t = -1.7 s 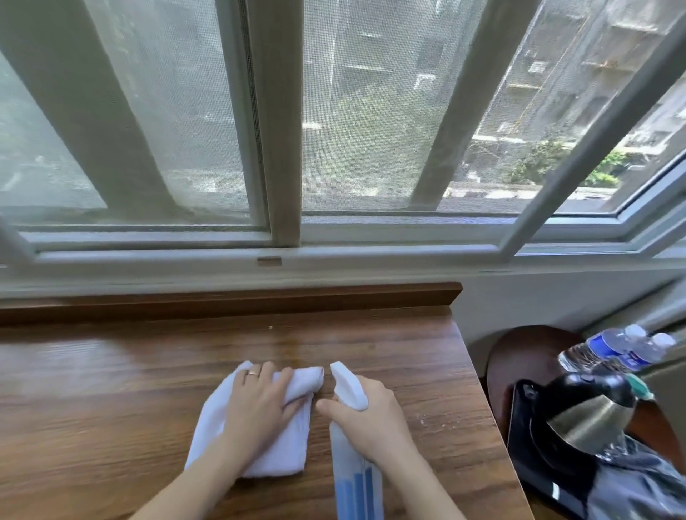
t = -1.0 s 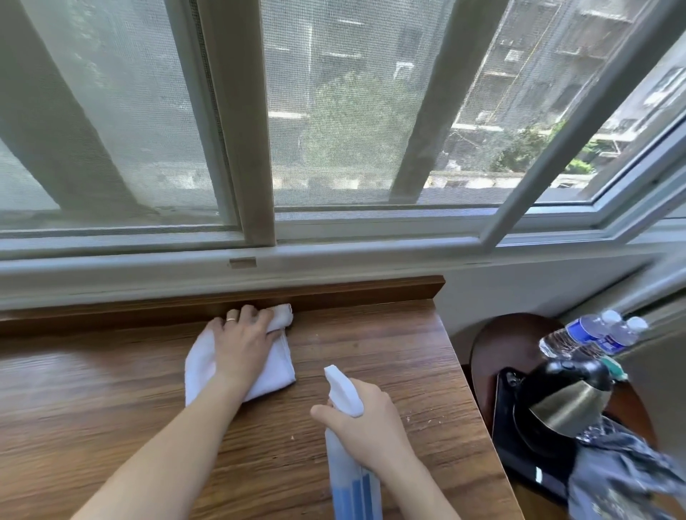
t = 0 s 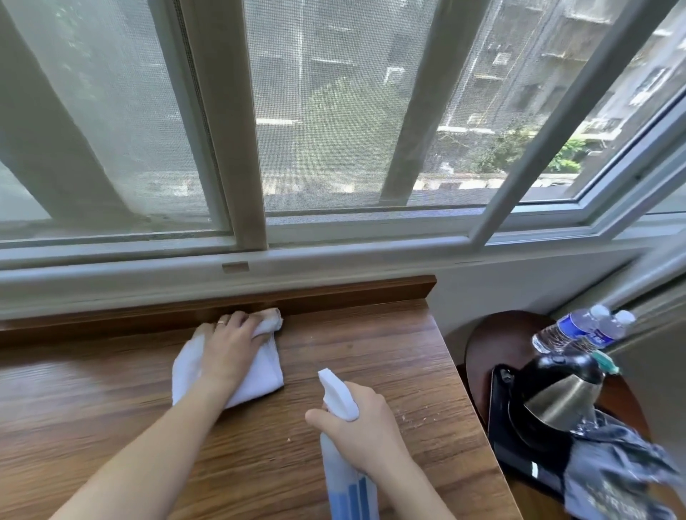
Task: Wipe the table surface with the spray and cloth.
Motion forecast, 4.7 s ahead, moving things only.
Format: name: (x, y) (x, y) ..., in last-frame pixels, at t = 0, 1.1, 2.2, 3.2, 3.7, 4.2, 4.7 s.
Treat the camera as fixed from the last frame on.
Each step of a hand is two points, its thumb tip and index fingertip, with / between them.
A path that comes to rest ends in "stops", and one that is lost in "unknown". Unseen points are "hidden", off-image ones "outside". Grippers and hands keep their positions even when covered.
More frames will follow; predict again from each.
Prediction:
white folded cloth: (228, 362) (235, 410) (235, 465) (238, 496) outside outside outside
blue and white spray bottle: (346, 462) (335, 475) outside outside outside outside outside
left hand: (262, 340)/(251, 331) (280, 386)/(263, 372) (286, 435)/(268, 418) (290, 461)/(267, 441) outside/(272, 519) (295, 512)/(265, 492) outside
right hand: (309, 411)/(336, 416) (297, 420)/(320, 426) (313, 465)/(340, 474) outside outside outside outside

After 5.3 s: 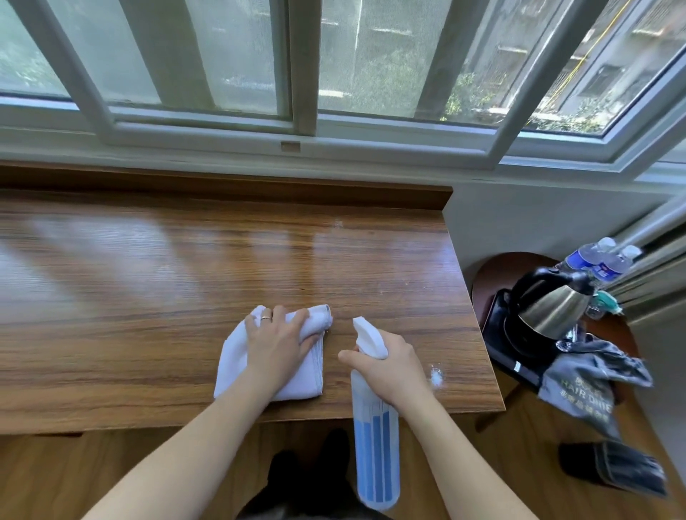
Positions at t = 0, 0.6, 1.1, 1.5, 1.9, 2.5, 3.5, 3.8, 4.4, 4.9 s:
white folded cloth: (273, 354) (267, 393) (267, 392) (276, 377) (304, 320) (303, 360) (309, 335) (309, 327) (315, 304) (314, 316)
blue and white spray bottle: (374, 412) (376, 422) (383, 418) (386, 398) (399, 366) (404, 350) (409, 337) (410, 330) (425, 311) (410, 292)
left hand: (312, 336)/(296, 323) (315, 372)/(298, 358) (317, 370)/(300, 357) (322, 353)/(305, 342) (342, 300)/(324, 297) (348, 340)/(331, 331) (350, 318)/(333, 308) (351, 310)/(336, 301) (352, 287)/(337, 283) (354, 298)/(340, 292)
right hand: (343, 351)/(364, 358) (342, 361)/(364, 370) (348, 362)/(372, 368) (355, 343)/(375, 353) (370, 314)/(387, 324) (373, 302)/(389, 311) (375, 294)/(393, 302) (376, 288)/(396, 295) (389, 275)/(407, 278) (377, 255)/(396, 259)

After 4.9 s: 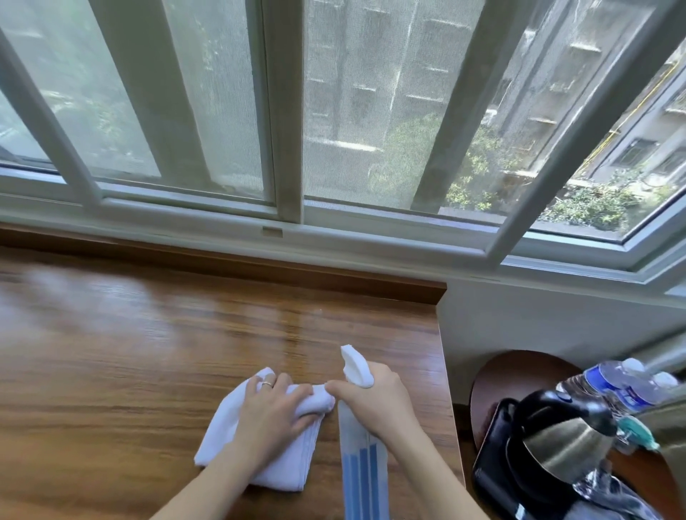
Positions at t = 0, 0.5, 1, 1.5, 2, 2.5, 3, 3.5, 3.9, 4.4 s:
white folded cloth: (264, 432) (265, 424) (282, 348) (285, 349) (292, 322) (289, 342) (290, 328) (291, 327) (266, 397) (278, 356)
blue and white spray bottle: (362, 441) (358, 426) (364, 392) (361, 369) (360, 366) (363, 370) (358, 371) (366, 375) (361, 382) (362, 394)
left hand: (314, 414)/(302, 400) (315, 406)/(304, 393) (321, 333)/(306, 328) (323, 340)/(312, 330) (323, 314)/(316, 303) (325, 332)/(313, 325) (327, 312)/(312, 312) (330, 311)/(313, 310) (318, 380)/(304, 370) (318, 339)/(305, 335)
right hand: (330, 384)/(352, 390) (328, 374)/(353, 378) (334, 346)/(357, 352) (335, 324)/(354, 330) (335, 322)/(354, 331) (338, 326)/(355, 335) (334, 327)/(352, 338) (341, 329)/(361, 341) (336, 334)/(353, 344) (337, 344)/(356, 355)

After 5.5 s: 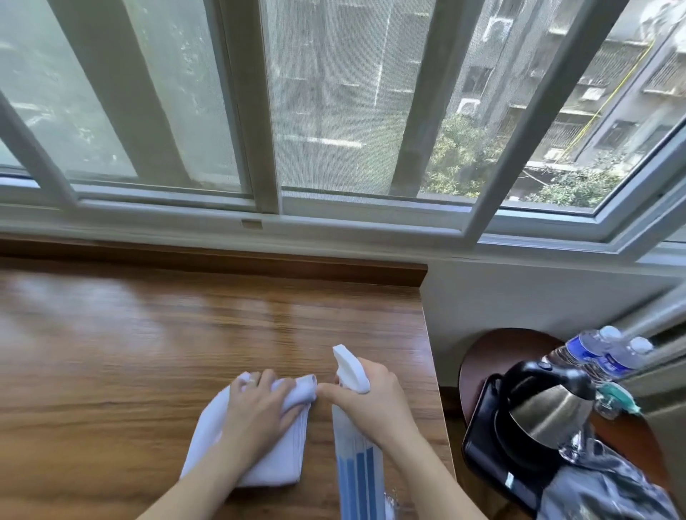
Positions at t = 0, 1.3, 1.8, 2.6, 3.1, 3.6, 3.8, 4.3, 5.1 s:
white folded cloth: (250, 431) (230, 485) (236, 471) outside (241, 486) outside outside outside outside
blue and white spray bottle: (357, 442) outside outside outside outside outside outside outside outside
left hand: (302, 403)/(285, 391) (282, 477)/(272, 451) (286, 454)/(269, 439) outside (292, 471)/(271, 458) outside/(276, 507) outside/(278, 509) outside/(280, 503) outside/(283, 501)
right hand: (319, 384)/(345, 390) (279, 450)/(310, 447) (276, 481)/(301, 483) outside (291, 517)/(311, 515) (314, 519)/outside outside outside outside

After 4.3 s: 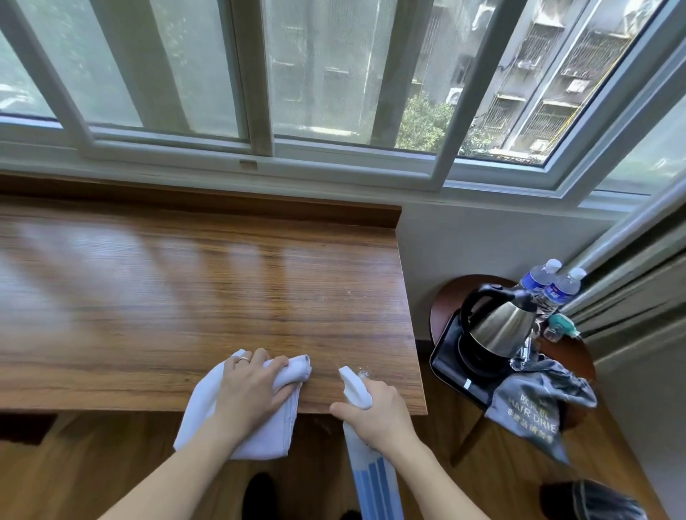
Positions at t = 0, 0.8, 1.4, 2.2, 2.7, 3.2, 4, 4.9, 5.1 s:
white folded cloth: (241, 405) (247, 406) (283, 375) (282, 372) (293, 339) (284, 371) (288, 338) (293, 307) (294, 303)
blue and white spray bottle: (369, 457) (376, 465) (378, 427) (369, 395) (371, 381) (365, 372) (350, 350) (378, 318) (376, 309)
left hand: (293, 380)/(277, 371) (298, 377)/(279, 369) (329, 355)/(310, 345) (328, 373)/(316, 346) (335, 333)/(319, 314) (329, 357)/(315, 343) (327, 328)/(314, 316) (330, 291)/(312, 289) (327, 298)/(312, 284)
right hand: (331, 404)/(356, 410) (338, 409)/(360, 413) (344, 375)/(363, 380) (339, 347)/(357, 350) (341, 332)/(358, 336) (337, 321)/(355, 329) (328, 302)/(344, 309) (346, 279)/(356, 280) (346, 270)/(354, 271)

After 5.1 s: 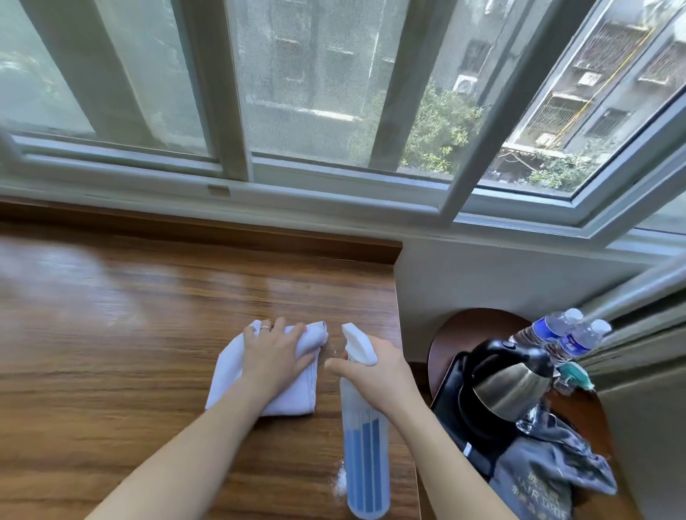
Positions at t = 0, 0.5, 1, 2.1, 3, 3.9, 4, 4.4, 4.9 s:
white folded cloth: (267, 369) (262, 409) (278, 347) (281, 326) (286, 307) (290, 288) (292, 287) (286, 317) (289, 281)
blue and white spray bottle: (363, 420) (357, 403) (361, 391) (361, 357) (359, 345) (359, 335) (362, 335) stops
left hand: (308, 362)/(290, 344) (311, 397)/(297, 379) (318, 338)/(303, 326) (324, 315)/(308, 306) (315, 306)/(305, 289) (325, 282)/(314, 270) (325, 281)/(315, 268) (326, 307)/(315, 294) (323, 270)/(314, 256)
right hand: (326, 360)/(338, 359) (320, 346)/(345, 352) (330, 338)/(347, 343) (332, 308)/(348, 314) (331, 298)/(345, 303) (332, 289)/(346, 299) (334, 288)/(350, 299) (337, 286)/(353, 295) (338, 287)/(357, 299)

